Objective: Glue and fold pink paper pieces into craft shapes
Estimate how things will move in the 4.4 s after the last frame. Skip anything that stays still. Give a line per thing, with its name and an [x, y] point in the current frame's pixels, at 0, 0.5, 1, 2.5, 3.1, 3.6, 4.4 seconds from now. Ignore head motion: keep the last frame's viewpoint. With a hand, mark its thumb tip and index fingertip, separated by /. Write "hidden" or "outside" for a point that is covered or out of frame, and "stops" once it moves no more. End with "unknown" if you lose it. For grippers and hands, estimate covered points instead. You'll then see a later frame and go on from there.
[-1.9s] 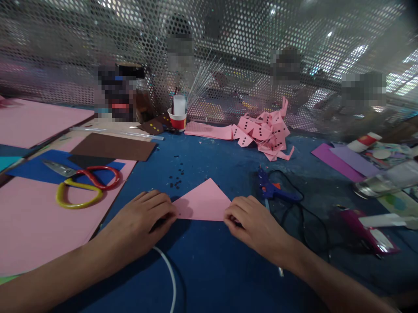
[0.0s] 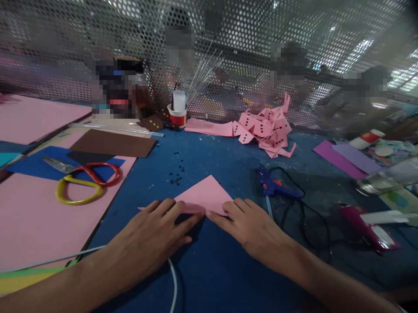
left hand: [185, 231]/[202, 216] [184, 233]/[200, 215] [180, 234]/[190, 214] [150, 234]/[163, 216] unknown
right hand: [233, 221]/[209, 212] [233, 223]/[212, 213] [237, 227]/[221, 219] [254, 220]/[243, 225] [269, 193]/[251, 191] [233, 217]/[234, 216] [236, 211]/[235, 216]

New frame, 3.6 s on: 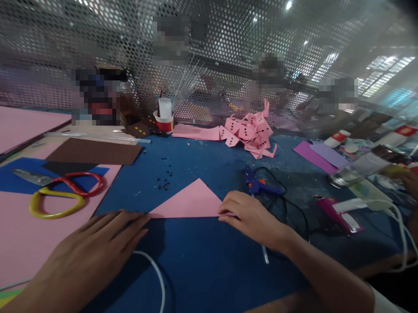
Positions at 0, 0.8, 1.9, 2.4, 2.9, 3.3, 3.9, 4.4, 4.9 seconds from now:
left hand: [135, 237]/[152, 220] [162, 209]/[160, 214] [164, 219]/[179, 216] [158, 226]/[178, 224] [177, 236]/[193, 219] stops
right hand: [220, 217]/[222, 216] [224, 211]/[223, 216] [223, 217]/[215, 218] [223, 219]/[213, 218] [225, 222]/[199, 214] [224, 222]/[203, 215] [220, 217]/[215, 219] [226, 212]/[224, 215] [239, 211]/[236, 212]

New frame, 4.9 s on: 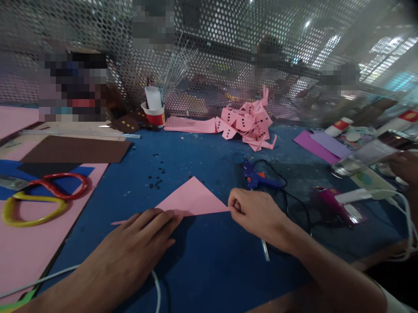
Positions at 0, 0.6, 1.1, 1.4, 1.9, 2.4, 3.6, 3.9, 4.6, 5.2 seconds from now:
left hand: [171, 236]/[186, 217] [170, 239]/[185, 220] [165, 235]/[182, 228] [171, 226]/[183, 220] [178, 211]/[180, 218] [175, 210]/[179, 214] [157, 213]/[160, 216] [146, 212]/[150, 216] [131, 217]/[129, 219] [143, 217]/[143, 216]
right hand: [237, 207]/[234, 209] [247, 204]/[244, 207] [226, 200]/[222, 200] [209, 217]/[206, 215] [210, 215]/[206, 216] [210, 216]/[206, 216] [212, 216]/[207, 216] [212, 216]/[207, 216] [212, 216]/[207, 216] [210, 213]/[207, 213]

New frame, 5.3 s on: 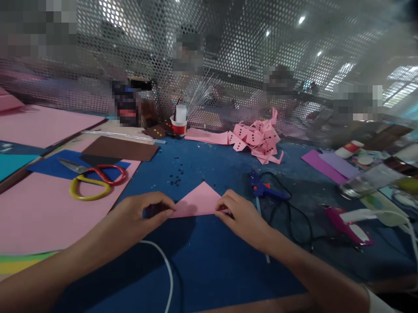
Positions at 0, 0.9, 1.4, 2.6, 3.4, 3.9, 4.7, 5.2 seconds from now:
pink paper triangle: [201, 202] [214, 174] [213, 198] [212, 214] stops
blue hot glue gun: [262, 187] [262, 187] [258, 186] [229, 210] [222, 222] [224, 220] [227, 216] [230, 214]
left hand: [175, 209]/[174, 211] [211, 187]/[204, 196] [204, 194]/[204, 197] [185, 207]/[186, 209] stops
right hand: [218, 212]/[217, 212] [229, 198]/[222, 194] [267, 193]/[261, 181] [228, 220]/[234, 221] [225, 232]/[225, 224] [229, 229]/[230, 225] [231, 222]/[236, 226] [234, 220]/[240, 224]

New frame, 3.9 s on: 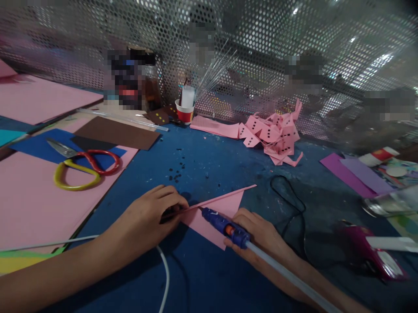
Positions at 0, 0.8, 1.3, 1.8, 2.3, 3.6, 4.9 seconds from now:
blue hot glue gun: [227, 227] [232, 225] [236, 224] [239, 223] [243, 221] [252, 218] [287, 182]
right hand: [231, 238]/[233, 234] [235, 233]/[241, 240] [239, 231]/[246, 238] [241, 231]/[251, 238] [245, 227]/[254, 237] [255, 225]/[260, 232] [279, 187]/[279, 175]

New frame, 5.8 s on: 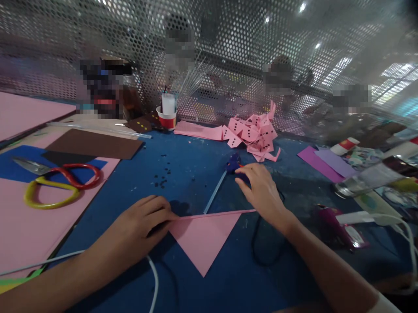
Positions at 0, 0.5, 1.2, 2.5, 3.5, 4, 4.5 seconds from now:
left hand: [171, 218]/[177, 221] [172, 221]/[183, 220] [166, 227]/[178, 225] [177, 219]/[192, 220] [174, 220]/[194, 220] [175, 220]/[195, 220] [176, 219]/[192, 222]
right hand: [238, 179]/[235, 174] [222, 215]/[223, 220] [225, 221]/[223, 225] [221, 217]/[208, 219] [220, 217]/[207, 219] [219, 218]/[208, 219] [225, 217]/[215, 222]

